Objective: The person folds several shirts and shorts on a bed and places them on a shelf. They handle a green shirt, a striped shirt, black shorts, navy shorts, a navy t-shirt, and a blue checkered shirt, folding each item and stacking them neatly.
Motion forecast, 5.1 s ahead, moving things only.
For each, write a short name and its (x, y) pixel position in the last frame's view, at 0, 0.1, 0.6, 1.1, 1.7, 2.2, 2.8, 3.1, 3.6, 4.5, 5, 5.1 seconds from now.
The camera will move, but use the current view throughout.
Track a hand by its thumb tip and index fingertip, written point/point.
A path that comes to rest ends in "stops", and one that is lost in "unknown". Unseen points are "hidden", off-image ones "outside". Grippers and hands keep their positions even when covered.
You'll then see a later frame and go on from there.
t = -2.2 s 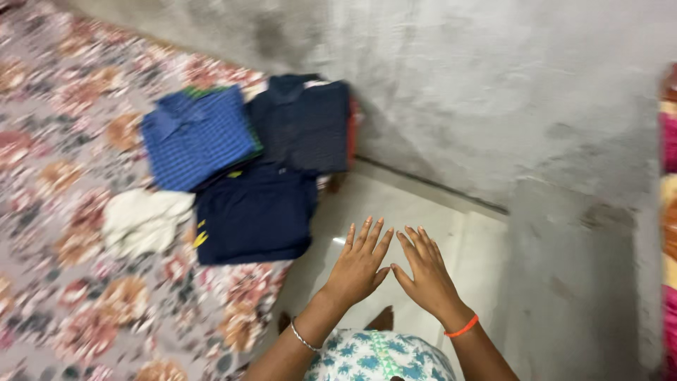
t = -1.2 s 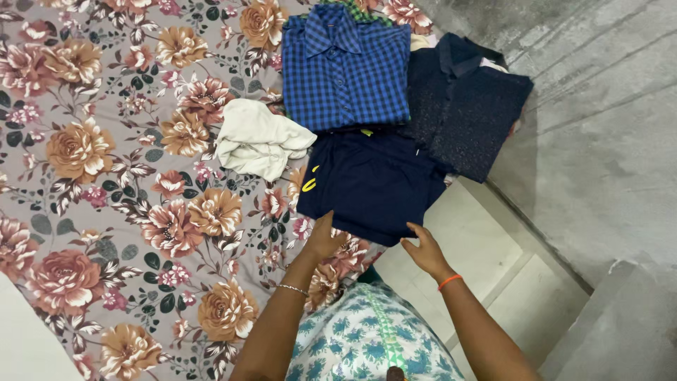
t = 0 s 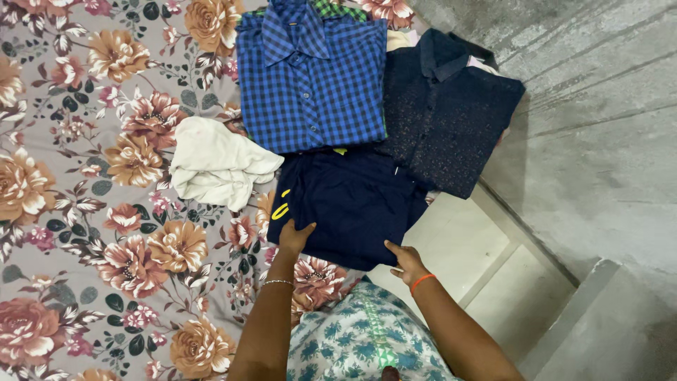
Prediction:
navy shorts: (351, 208) (353, 209) (346, 214) (349, 215) (350, 250) (391, 311) outside outside outside outside outside outside
left hand: (315, 224)/(301, 219) (315, 224)/(307, 218) (305, 236)/(298, 232) (315, 206)/(297, 204) (317, 245)/(317, 233) (345, 301)/(346, 278) (465, 379)/(467, 350) outside outside outside outside outside
right hand: (385, 241)/(388, 248) (384, 240)/(387, 246) (388, 250)/(390, 247) (387, 218)/(385, 218) (388, 247)/(384, 233) (438, 328)/(434, 304) outside outside outside outside outside outside

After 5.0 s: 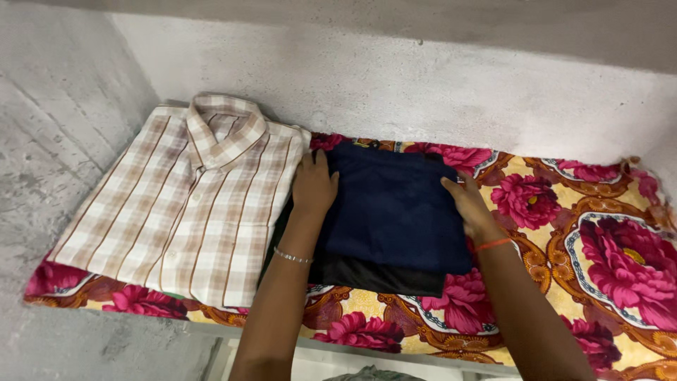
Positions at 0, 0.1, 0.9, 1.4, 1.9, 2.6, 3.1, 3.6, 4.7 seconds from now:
navy shorts: (394, 208) (398, 207) (397, 198) (387, 202) (387, 202) (379, 209) (370, 220) (361, 221) (361, 221)
left hand: (338, 175)/(319, 152) (345, 163)/(333, 151) (339, 149)/(339, 131) (374, 189)/(348, 159) (321, 193)/(309, 194) (328, 167)/(315, 169) (316, 173)/(319, 160) (374, 215)/(348, 179) (333, 234)/(293, 210)
right hand: (443, 180)/(448, 173) (440, 170)/(449, 160) (434, 158)/(444, 141) (396, 200)/(408, 165) (366, 251)/(352, 225) (421, 181)/(430, 161) (428, 184)/(421, 179) (393, 213)/(391, 184) (378, 231)/(373, 199)

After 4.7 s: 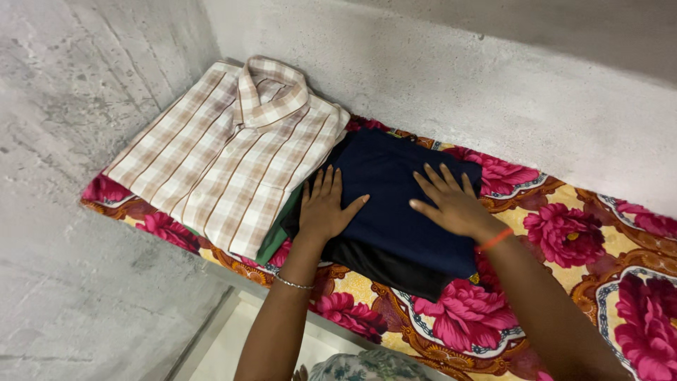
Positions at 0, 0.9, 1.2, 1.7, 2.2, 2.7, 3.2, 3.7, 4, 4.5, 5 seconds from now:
left hand: (367, 199)/(333, 168) (385, 359)/(340, 323) outside outside outside outside outside outside outside outside outside
right hand: (413, 207)/(416, 173) outside/(393, 328) outside/(425, 376) outside outside outside outside outside outside outside outside

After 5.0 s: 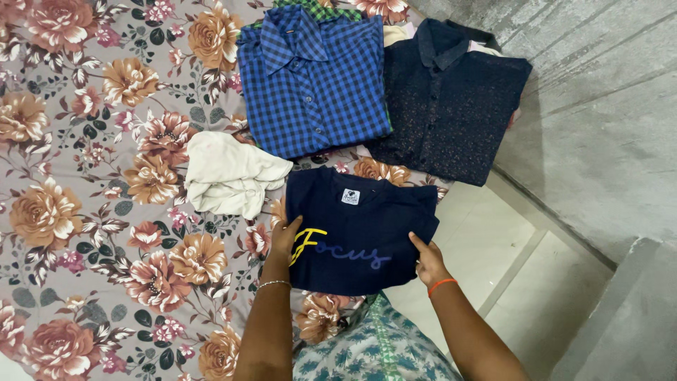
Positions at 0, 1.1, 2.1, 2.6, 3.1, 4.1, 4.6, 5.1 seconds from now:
navy Focus t-shirt: (358, 231) (513, 360) outside hidden outside outside outside outside
left hand: (301, 216)/(298, 219) (438, 290)/(438, 254) outside outside outside outside outside outside
right hand: (411, 234)/(410, 232) (590, 360)/(572, 324) outside unknown

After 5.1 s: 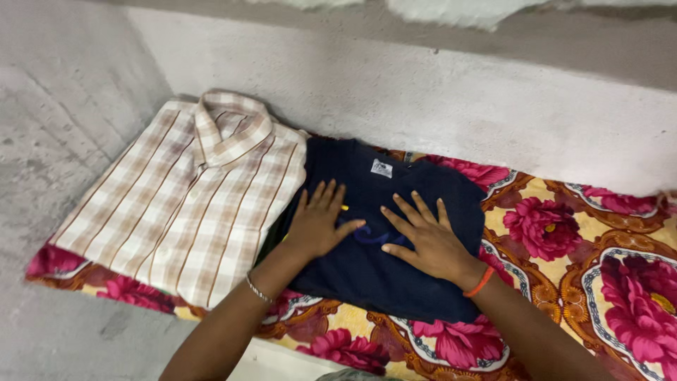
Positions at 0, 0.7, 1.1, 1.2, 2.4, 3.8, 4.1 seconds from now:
navy Focus t-shirt: (383, 228) (383, 228) (383, 228) (383, 228) (379, 241) (371, 226) (370, 229)
left hand: (362, 226)/(340, 185) (294, 218)/(294, 195) (314, 227)/(293, 199) (320, 208)/(298, 178) (277, 290)/(292, 257) (287, 285)/(303, 257) (334, 250)/(323, 213)
right hand: (387, 247)/(386, 206) (334, 318)/(318, 281) (327, 329)/(312, 289) (325, 331)/(310, 290) (335, 306)/(322, 292) (449, 327)/(428, 312) (398, 331)/(390, 295)

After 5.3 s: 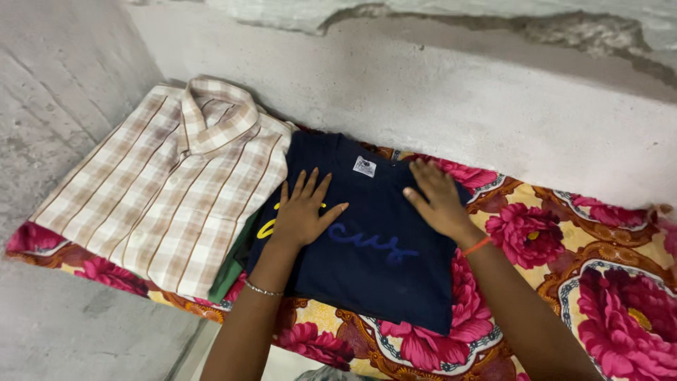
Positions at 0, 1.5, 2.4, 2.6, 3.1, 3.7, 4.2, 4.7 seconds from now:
left hand: (345, 208)/(327, 174) outside outside unknown
right hand: (414, 186)/(422, 163) outside outside outside outside outside outside outside

